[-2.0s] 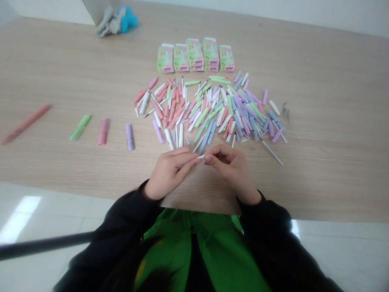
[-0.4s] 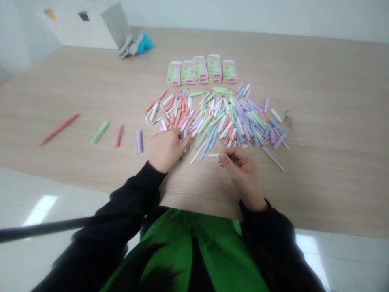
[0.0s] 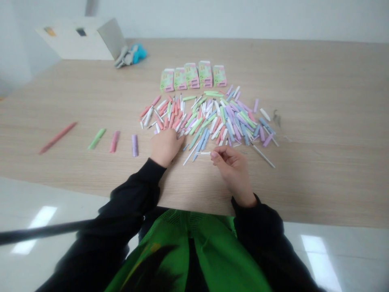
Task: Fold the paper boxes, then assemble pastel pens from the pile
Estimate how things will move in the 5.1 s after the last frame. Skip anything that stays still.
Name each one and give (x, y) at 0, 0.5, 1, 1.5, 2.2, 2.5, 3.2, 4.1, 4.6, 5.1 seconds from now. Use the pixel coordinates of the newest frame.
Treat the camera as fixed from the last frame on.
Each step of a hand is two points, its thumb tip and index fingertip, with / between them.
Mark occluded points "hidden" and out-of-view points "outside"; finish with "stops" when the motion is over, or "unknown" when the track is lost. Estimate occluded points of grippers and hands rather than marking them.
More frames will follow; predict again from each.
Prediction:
thin white pen inserts: (208, 153) (215, 140) (215, 139) (222, 138) (224, 141) (226, 140) (218, 144) (214, 149) (225, 156) (228, 159)
white pen barrel: (181, 138) (192, 136) (196, 137) (182, 138) (171, 138) (170, 144) (173, 139) (182, 144) (168, 159) (168, 164)
left hand: (185, 137)/(176, 143) (186, 133)/(185, 137) (192, 139)/(195, 139) (186, 138)/(186, 139) (178, 141)/(176, 143) (174, 143)/(171, 147) (183, 136)/(182, 145) (192, 140)/(195, 146) (174, 158)/(173, 162) (178, 164)/(181, 164)
right hand: (211, 152)/(211, 156) (222, 140)/(223, 143) (220, 136)/(221, 142) (225, 137)/(227, 142) (227, 140)/(228, 145) (228, 141)/(229, 145) (222, 143)/(222, 148) (214, 149)/(210, 149) (225, 156)/(222, 155) (230, 160)/(225, 158)

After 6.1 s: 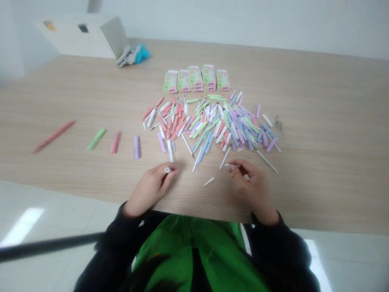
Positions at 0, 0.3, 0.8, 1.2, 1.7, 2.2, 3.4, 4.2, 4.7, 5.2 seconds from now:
thin white pen inserts: (230, 165) (230, 163) (226, 164) (220, 173) (221, 169) (209, 154) hidden hidden hidden hidden
white pen barrel: (168, 170) (164, 172) (167, 166) (192, 174) (204, 176) (197, 162) (182, 133) (183, 128) (130, 131) (100, 132)
left hand: (175, 170)/(176, 173) (173, 173)/(174, 176) (173, 166)/(176, 172) (194, 172)/(194, 173) (202, 175)/(207, 173) (200, 161)/(206, 162) (190, 141)/(183, 136) (184, 125)/(182, 126) unknown
right hand: (233, 166)/(227, 164) (233, 165)/(227, 164) (228, 166)/(223, 163) (226, 176)/(218, 176) (228, 171)/(220, 173) (206, 162)/(185, 138) (197, 141)/(191, 140) (198, 145)/(194, 142) (208, 139)/(202, 133) (207, 139)/(204, 137)

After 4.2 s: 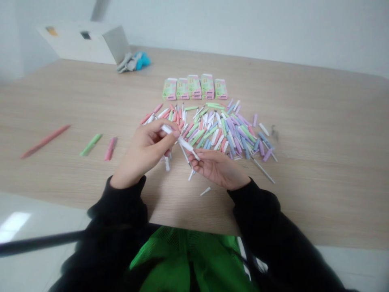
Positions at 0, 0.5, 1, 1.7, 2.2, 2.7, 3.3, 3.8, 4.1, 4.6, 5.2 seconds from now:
white pen barrel: (180, 140) (130, 139) (97, 139) (106, 142) stops
white pen barrel: (167, 163) (167, 163) (167, 163) (166, 157) (170, 148) (197, 158) (198, 159) (194, 149) (185, 155) (178, 155) (143, 161)
right hand: (195, 155)/(192, 152) (205, 150)/(200, 143) (205, 150)/(201, 147) (218, 152)/(211, 149) (216, 156)/(215, 154) (218, 147)/(215, 154) (205, 142)/(203, 138) (209, 139)/(203, 134) (205, 148)/(200, 148) (202, 157)/(196, 153) (210, 153)/(209, 149)

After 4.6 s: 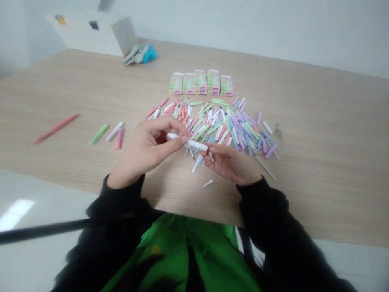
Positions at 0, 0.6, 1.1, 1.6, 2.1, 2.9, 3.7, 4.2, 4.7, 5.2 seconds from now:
thin white pen inserts: hidden (214, 146) (216, 143) (206, 162) (206, 162) (223, 156) (232, 143) (231, 112) (218, 110) hidden
white pen barrel: (188, 142) (153, 148) (161, 155) (169, 152) stops
white pen barrel: hidden hidden hidden hidden hidden hidden (207, 110) (220, 124) (214, 120) (212, 113)
left hand: (188, 139)/(187, 140) (151, 142)/(151, 145) (161, 160)/(158, 150) (208, 167)/(203, 184) (206, 167)/(203, 180) (200, 131)/(196, 132) (209, 117)/(200, 125) (219, 130)/(214, 139) (217, 127)/(210, 138) (215, 119)/(207, 133)
right hand: (207, 150)/(201, 145) (215, 147)/(214, 143) (219, 151)/(218, 141) (208, 151)/(205, 141) (209, 155)/(203, 165) (222, 152)/(219, 156) (235, 138)/(228, 142) (228, 110)/(226, 119) (213, 111)/(209, 116) (213, 112)/(209, 107)

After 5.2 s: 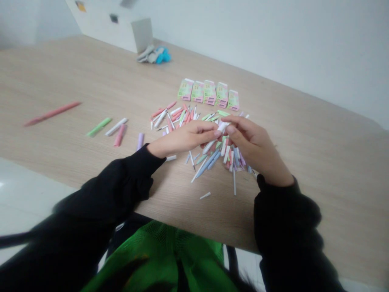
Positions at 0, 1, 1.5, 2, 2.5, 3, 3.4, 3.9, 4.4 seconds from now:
thin white pen inserts: hidden hidden hidden (220, 150) (223, 149) (224, 149) (218, 147) (224, 146) (274, 137)
white pen barrel: (222, 128) (220, 138) (216, 135) (194, 132) (193, 136) (189, 134) (186, 131) (184, 132) (181, 122)
left hand: (224, 134)/(214, 146) (217, 126)/(223, 135) (214, 115)/(212, 128) (192, 111)/(192, 124) (190, 111)/(189, 128) (188, 115)/(185, 126) (184, 112)/(181, 124) (179, 108)/(178, 124) (181, 89)/(177, 112)
right hand: (224, 128)/(219, 122) (225, 145)/(223, 147) (224, 147)/(221, 148) (221, 151)/(217, 148) (224, 150)/(221, 148) (224, 150)/(222, 147) (220, 149)/(217, 147) (225, 147)/(222, 144) (276, 136)/(278, 135)

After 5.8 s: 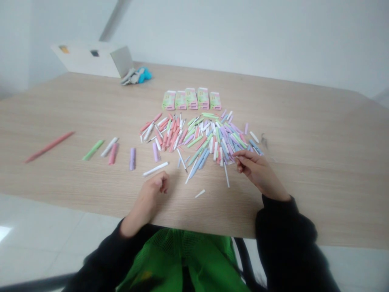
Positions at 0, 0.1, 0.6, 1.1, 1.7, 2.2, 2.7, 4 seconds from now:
thin white pen inserts: (235, 157) (235, 159) (232, 162) (238, 162) (236, 158) (227, 152) (221, 159) (224, 157)
white pen barrel: (162, 176) (162, 180) (186, 174) (170, 165) stops
white pen barrel: hidden hidden hidden hidden (212, 133) (217, 151) (218, 153) (211, 149)
left hand: (161, 176)/(160, 191) (164, 174)/(163, 188) (189, 177)/(188, 173) (212, 150)/(209, 149) (204, 143)/(205, 140) (213, 157)/(221, 151) (219, 156)/(224, 150) (219, 155)/(211, 159)
right hand: (237, 158)/(234, 156) (235, 159)/(233, 159) (233, 162)/(231, 163) (238, 163)/(235, 164) (240, 156)/(233, 158) (224, 144)/(223, 152) (218, 143)/(219, 155) (227, 159)/(219, 155)

